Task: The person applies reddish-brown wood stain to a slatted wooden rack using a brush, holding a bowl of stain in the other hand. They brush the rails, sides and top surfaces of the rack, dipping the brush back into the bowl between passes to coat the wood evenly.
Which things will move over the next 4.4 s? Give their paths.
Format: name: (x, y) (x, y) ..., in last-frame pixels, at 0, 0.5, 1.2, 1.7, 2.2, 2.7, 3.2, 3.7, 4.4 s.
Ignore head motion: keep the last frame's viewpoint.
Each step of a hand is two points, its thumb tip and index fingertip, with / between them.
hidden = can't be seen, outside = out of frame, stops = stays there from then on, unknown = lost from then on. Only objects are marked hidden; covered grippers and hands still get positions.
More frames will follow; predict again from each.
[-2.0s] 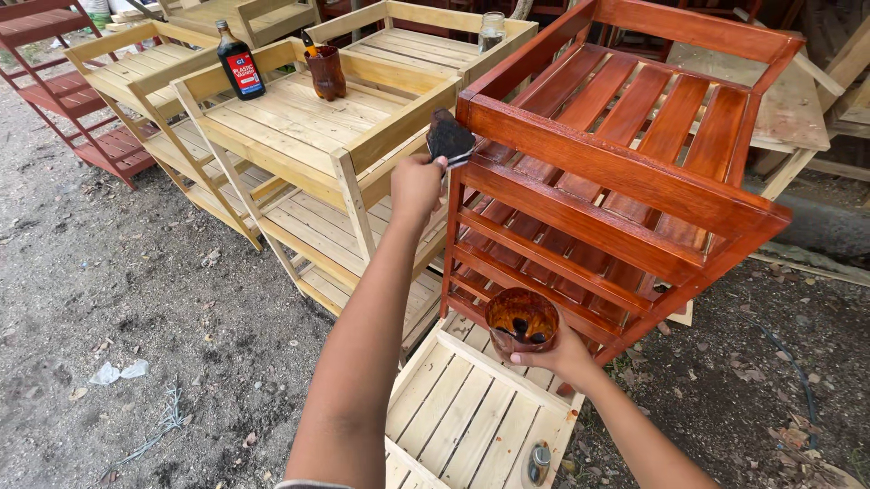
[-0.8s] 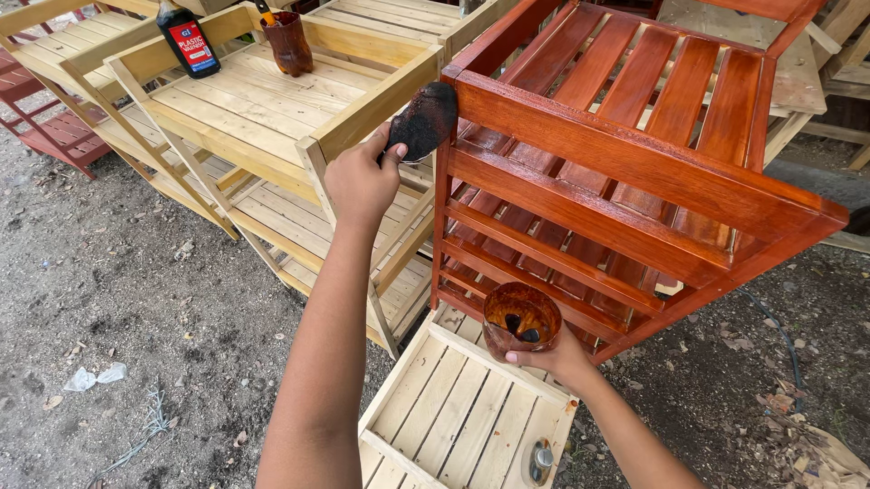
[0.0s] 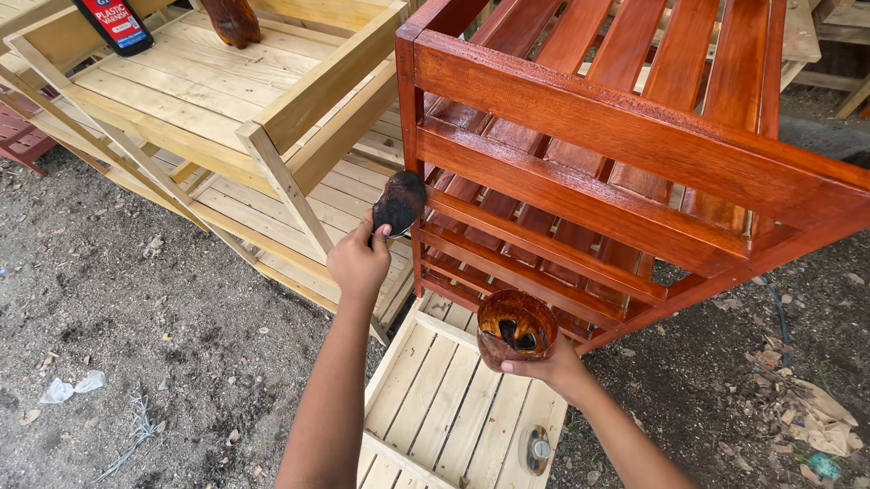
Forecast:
cloth-wrapped paintbrush: (393, 217) (396, 257) (401, 331) (400, 324) (407, 323) (408, 309) (404, 281) (394, 232) (362, 101)
cut plastic bowl of stain: (515, 330) (518, 343) (508, 363) (503, 365) (504, 371) (501, 366) (501, 354) (512, 343) (532, 323)
left hand: (385, 223)/(372, 208) (388, 268)/(376, 255) (392, 347)/(393, 330) (397, 330)/(379, 323) (411, 329)/(398, 337) (413, 315)/(400, 327) (409, 290)/(398, 301) (402, 241)/(392, 254) (371, 117)/(359, 134)
right hand: (504, 367)/(517, 320) (504, 379)/(517, 332) (497, 397)/(512, 356) (492, 396)/(505, 355) (491, 402)/(510, 364) (491, 397)/(507, 354) (490, 390)/(510, 343) (500, 380)/(523, 320) (520, 368)/(548, 300)

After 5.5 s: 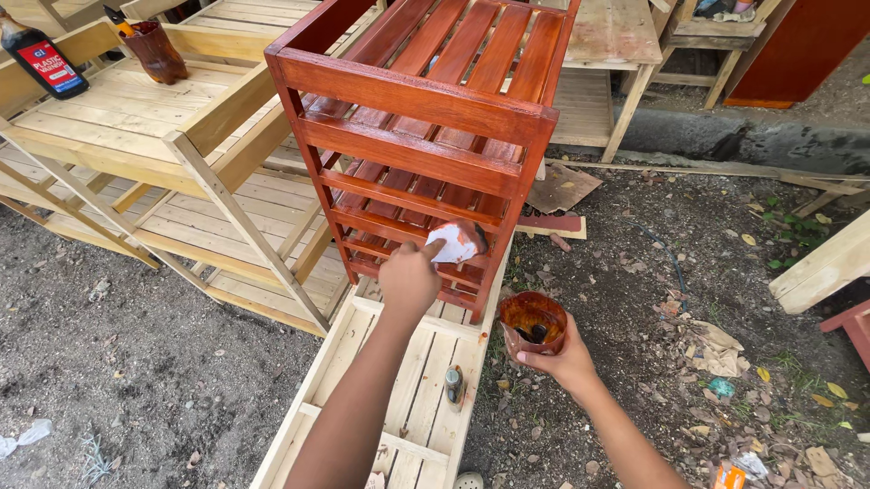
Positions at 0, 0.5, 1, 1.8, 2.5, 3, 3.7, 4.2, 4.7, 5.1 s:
cloth-wrapped paintbrush: (449, 244) (476, 216) (461, 232) (485, 283) (535, 375) (586, 381) (549, 352) (487, 338) (447, 303) (432, 335)
cut plastic bowl of stain: (531, 326) (541, 328) (529, 324) (528, 326) (545, 370) (591, 390) (584, 366) (526, 350) (538, 352) (539, 372)
left hand: (430, 265)/(443, 237) (463, 244)/(477, 215) (446, 253)/(464, 232) (461, 299)/(479, 278) (523, 358)/(518, 358) (583, 397)/(603, 372) (546, 341)/(540, 332) (495, 358)/(489, 336) (445, 307)/(443, 288) (435, 348)/(436, 334)
right hand: (522, 356)/(544, 310) (527, 358)/(555, 312) (514, 355)/(541, 307) (515, 355)/(539, 307) (526, 402)/(543, 339) (561, 416)/(588, 348) (563, 399)/(590, 343) (514, 383)/(535, 329) (523, 379)/(549, 338) (523, 396)/(549, 359)

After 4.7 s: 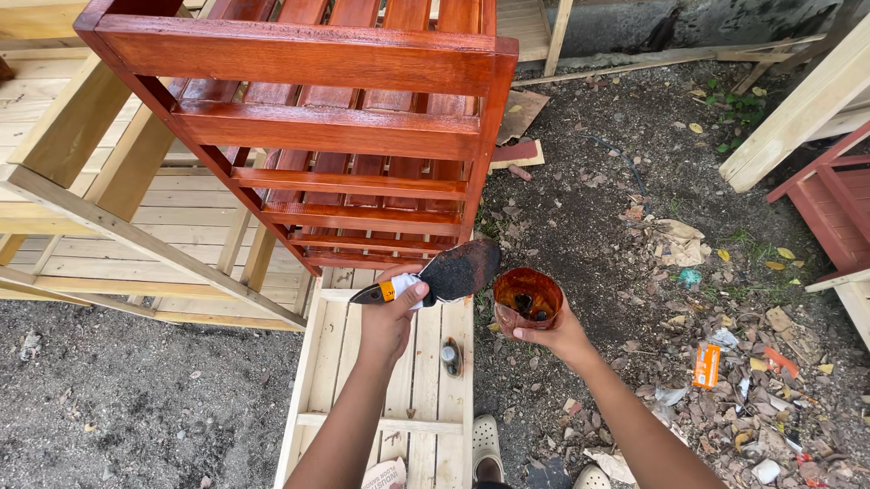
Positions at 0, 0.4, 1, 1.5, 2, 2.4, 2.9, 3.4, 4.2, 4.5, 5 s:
cloth-wrapped paintbrush: (424, 283) (416, 314) (442, 305) (450, 301) (446, 291) (448, 270) (448, 226) (459, 124) (465, 142) (441, 92) (284, 129)
cut plastic bowl of stain: (526, 302) (530, 319) (526, 340) (529, 353) (530, 340) (535, 317) (522, 294) (527, 250) (541, 228) (538, 228) (544, 213)
left hand: (423, 288)/(415, 267) (422, 326)/(420, 312) (438, 320)/(450, 307) (444, 311)/(455, 299) (441, 311)/(451, 297) (441, 290)/(449, 274) (448, 247)/(453, 230) (466, 137)/(459, 118) (475, 165)/(471, 147) (451, 115)/(438, 94) (288, 134)/(271, 133)
right hand: (518, 333)/(534, 284) (520, 347)/(537, 303) (512, 365)/(532, 332) (515, 377)/(533, 343) (516, 365)/(535, 333) (521, 345)/(539, 306) (511, 321)/(530, 276) (516, 285)/(538, 229) (528, 261)/(553, 209) (525, 261)/(549, 213) (524, 249)/(541, 201)

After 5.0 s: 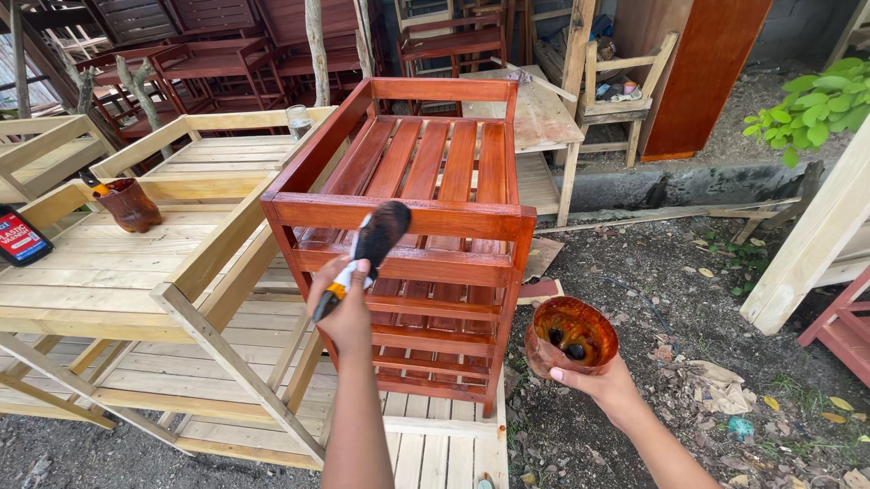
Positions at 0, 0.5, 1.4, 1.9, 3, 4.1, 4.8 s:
cloth-wrapped paintbrush: (360, 262) (233, 271) (388, 284) (278, 283) (386, 424) (433, 319) (471, 349)
cut plastic bowl of stain: (571, 338) (558, 342) (560, 355) (505, 365) (561, 424) (610, 423) (576, 411)
left hand: (363, 266)/(350, 265) (238, 269)/(221, 273) (395, 296)/(378, 288) (259, 289)/(259, 292) (372, 415)/(371, 420) (430, 310)/(428, 315) (473, 355)/(463, 349)
right hand: (556, 371)/(568, 328) (545, 374)/(552, 333) (546, 383)/(553, 348) (494, 400)/(499, 357) (554, 457)/(561, 408) (603, 455)/(606, 409) (569, 445)/(571, 399)

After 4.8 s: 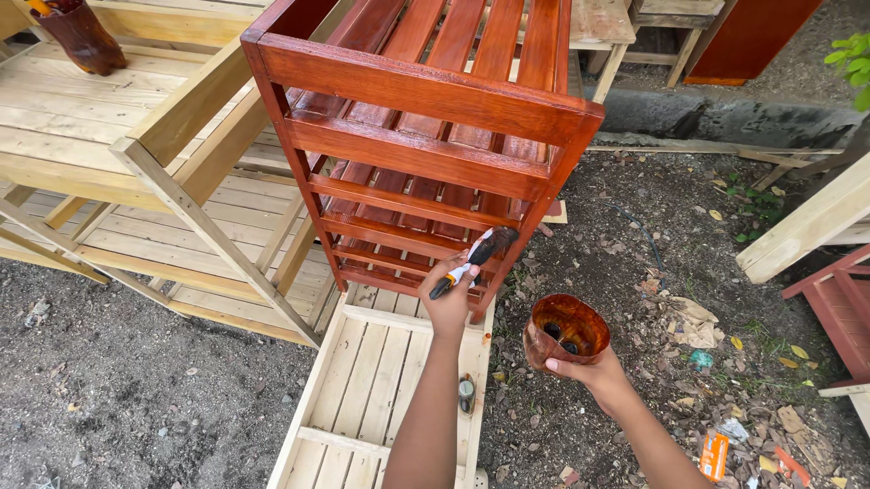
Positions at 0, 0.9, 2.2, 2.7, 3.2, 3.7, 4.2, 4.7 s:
cloth-wrapped paintbrush: (472, 261) (370, 225) (497, 227) (488, 225) (315, 192) (414, 205) (408, 262) (541, 287)
cut plastic bowl of stain: (565, 333) (540, 321) (555, 331) (570, 328) (540, 326) (521, 319) (550, 305) (586, 300)
left hand: (474, 267)/(463, 259) (360, 213)/(357, 220) (507, 220)/(495, 227) (488, 209)/(479, 222) (315, 176)/(307, 187) (424, 208)/(416, 198) (390, 259)/(392, 257) (543, 285)/(528, 273)
right hand: (552, 362)/(562, 321) (527, 352)/(537, 309) (540, 360)/(553, 320) (555, 356)/(569, 318) (526, 354)/(542, 314) (511, 347)/(529, 305) (537, 331)/(555, 291) (579, 332)/(587, 274)

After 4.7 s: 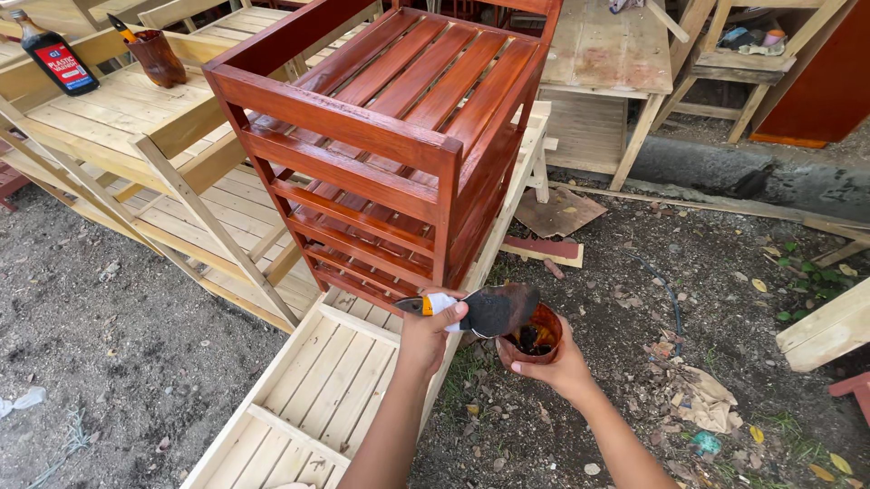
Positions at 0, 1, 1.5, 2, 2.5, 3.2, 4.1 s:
cloth-wrapped paintbrush: (465, 311) (576, 255) (560, 208) (538, 204) (540, 218) (483, 238) (433, 234)
cut plastic bowl of stain: (530, 337) (581, 281) (574, 240) (561, 213) (560, 224) (515, 224) (534, 192)
left hand: (464, 309)/(457, 296) (582, 275)/(579, 257) (571, 210)/(557, 206) (546, 194)/(537, 203) (554, 216)/(540, 218) (494, 231)/(478, 237) (429, 216)/(415, 214)
right hand: (515, 367)/(539, 312) (560, 308)/(577, 260) (565, 267)/(574, 221) (565, 238)/(551, 198) (579, 242)/(539, 217) (536, 236)/(501, 223) (554, 205)/(522, 191)

